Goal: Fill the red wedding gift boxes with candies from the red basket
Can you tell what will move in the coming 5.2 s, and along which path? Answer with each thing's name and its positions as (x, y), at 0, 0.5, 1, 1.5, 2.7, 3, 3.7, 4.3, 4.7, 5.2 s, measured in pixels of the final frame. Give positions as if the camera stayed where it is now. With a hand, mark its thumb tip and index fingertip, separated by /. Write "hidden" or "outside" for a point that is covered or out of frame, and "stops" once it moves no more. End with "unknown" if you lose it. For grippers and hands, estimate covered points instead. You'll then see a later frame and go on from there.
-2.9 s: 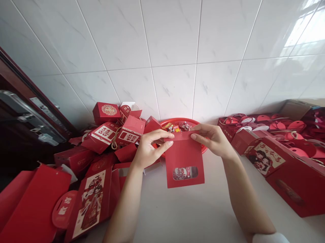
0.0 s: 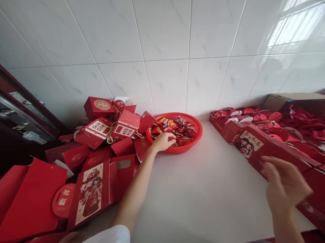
red gift box with rope handles: (125, 126) (125, 126) (125, 126) (125, 126) (170, 129) (175, 130) (180, 162) (179, 167) (181, 171) (183, 173)
left hand: (175, 141)/(178, 140) (171, 141)/(175, 139) (78, 138)/(76, 133) (59, 137)/(50, 133) (155, 122)/(161, 118) (160, 125)/(168, 123) (176, 147)/(178, 152) (163, 158)/(175, 149) (161, 169)/(174, 158) (170, 159)/(175, 152)
right hand: (269, 161)/(270, 160) (177, 172)/(174, 176) (176, 173)/(174, 176) (177, 174)/(174, 176) (184, 142)/(184, 129) (186, 129)/(189, 118) (191, 143)/(187, 142) (190, 151)/(183, 154) (194, 156)/(183, 156) (183, 132)/(182, 134)

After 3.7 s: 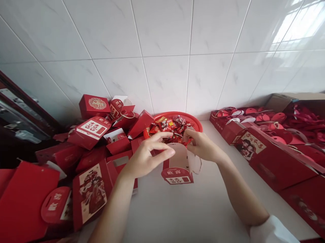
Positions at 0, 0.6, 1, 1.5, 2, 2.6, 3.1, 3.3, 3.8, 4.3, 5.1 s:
red gift box with rope handles: (178, 165) (177, 170) (179, 174) (182, 176) stops
left hand: (173, 150)/(175, 156) (160, 161)/(173, 150) (158, 172)/(172, 160) (167, 163)/(173, 154) (169, 150)/(171, 141) (170, 147)/(176, 139) (173, 135)/(174, 125) (173, 135)/(173, 125) (172, 129)/(172, 127) (172, 130)/(173, 122) (166, 134)/(170, 131)
right hand: (190, 146)/(186, 144) (189, 153)/(181, 156) (193, 158)/(181, 158) (182, 134)/(181, 135) (179, 138)/(173, 134) (180, 142)/(175, 138) (175, 129)/(174, 125) (176, 131)/(175, 125) (180, 123)/(181, 124) (183, 121)/(182, 124) (180, 123)/(180, 122)

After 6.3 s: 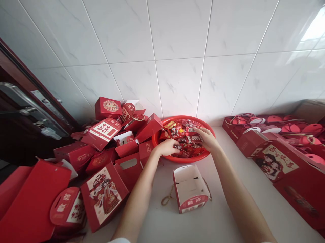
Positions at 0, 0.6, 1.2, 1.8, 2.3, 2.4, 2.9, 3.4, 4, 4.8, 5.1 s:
red candy packet with white label: (195, 138) (193, 143) (195, 167) (184, 188) stops
dark red wrapped candy: (177, 146) (176, 134) (175, 155) (172, 156) (179, 155) (180, 155) (188, 151) (192, 150) (189, 147) stops
left hand: (179, 152)/(181, 149) (183, 135)/(181, 128) (181, 163)/(185, 147) (176, 162)/(182, 151) (181, 163)/(189, 146) (182, 163)/(188, 143) (185, 153)/(183, 162) (193, 158)/(193, 158) (188, 142)/(185, 152) (195, 157)/(194, 158) (193, 152)/(193, 153)
right hand: (191, 127)/(191, 130) (187, 135)/(188, 137) (188, 169)/(194, 168) (189, 166)/(186, 167) (185, 160)/(187, 155) (185, 158)/(186, 154) (192, 147)/(197, 148) (192, 143)/(196, 150) (189, 147)/(193, 151) (194, 143)/(200, 152) (195, 139)/(197, 149)

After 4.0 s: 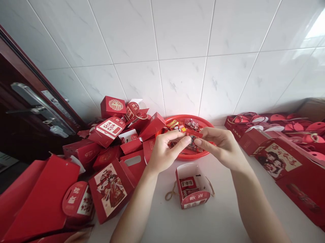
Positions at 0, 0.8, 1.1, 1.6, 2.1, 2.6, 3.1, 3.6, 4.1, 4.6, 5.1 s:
dark red wrapped candy: (192, 143) (195, 145) (193, 144) (192, 142) (192, 142) (195, 146) (196, 147) (196, 151) (191, 189) (191, 189) hidden
left hand: (191, 137)/(189, 147) (198, 151)/(197, 153) (197, 147)/(197, 148) (197, 145)/(194, 148) (195, 144)/(189, 151) (195, 142)/(192, 152) (197, 153)/(185, 164) (191, 164)/(191, 161) (183, 169)/(188, 174) (181, 183)/(185, 167) (188, 179)/(186, 167)
right hand: (193, 142)/(197, 146) (197, 138)/(203, 147) (198, 135)/(201, 144) (196, 136)/(202, 146) (195, 135)/(201, 145) (194, 136)/(199, 144) (196, 134)/(201, 145) (196, 143)/(199, 151) (193, 159)/(192, 165) (200, 175)/(197, 172) (201, 191)/(196, 178)

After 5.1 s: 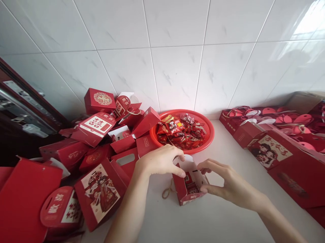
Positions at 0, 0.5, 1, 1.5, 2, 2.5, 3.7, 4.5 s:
red gift box with rope handles: (190, 182) (189, 184) (189, 188) (191, 189) (195, 184) (195, 181) (199, 187) (207, 181)
left hand: (186, 176)/(183, 163) (180, 171)/(181, 162) (183, 174)/(187, 162) (191, 190)/(185, 178) (191, 181)/(192, 175) (178, 179)/(188, 166) (196, 159)/(196, 147) (210, 166)/(204, 136)
right hand: (199, 188)/(194, 174) (201, 191)/(191, 186) (196, 174)/(192, 176) (199, 169)/(195, 169) (205, 166)/(209, 177) (198, 172)/(198, 175) (203, 168)/(202, 171) (203, 148)/(207, 158)

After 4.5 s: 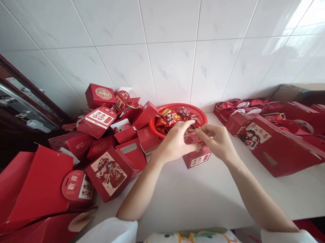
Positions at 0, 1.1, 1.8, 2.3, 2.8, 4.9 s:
red gift box with rope handles: (196, 151) hidden outside hidden hidden hidden
small plain red box: (148, 138) (148, 138) (148, 138) (148, 138) (150, 138) (178, 166)
left hand: (201, 145)/(196, 122) (229, 186)/(230, 185) (226, 184)/(228, 184) (219, 181)/(222, 180) (149, 155)/(151, 131) (171, 150)/(176, 153)

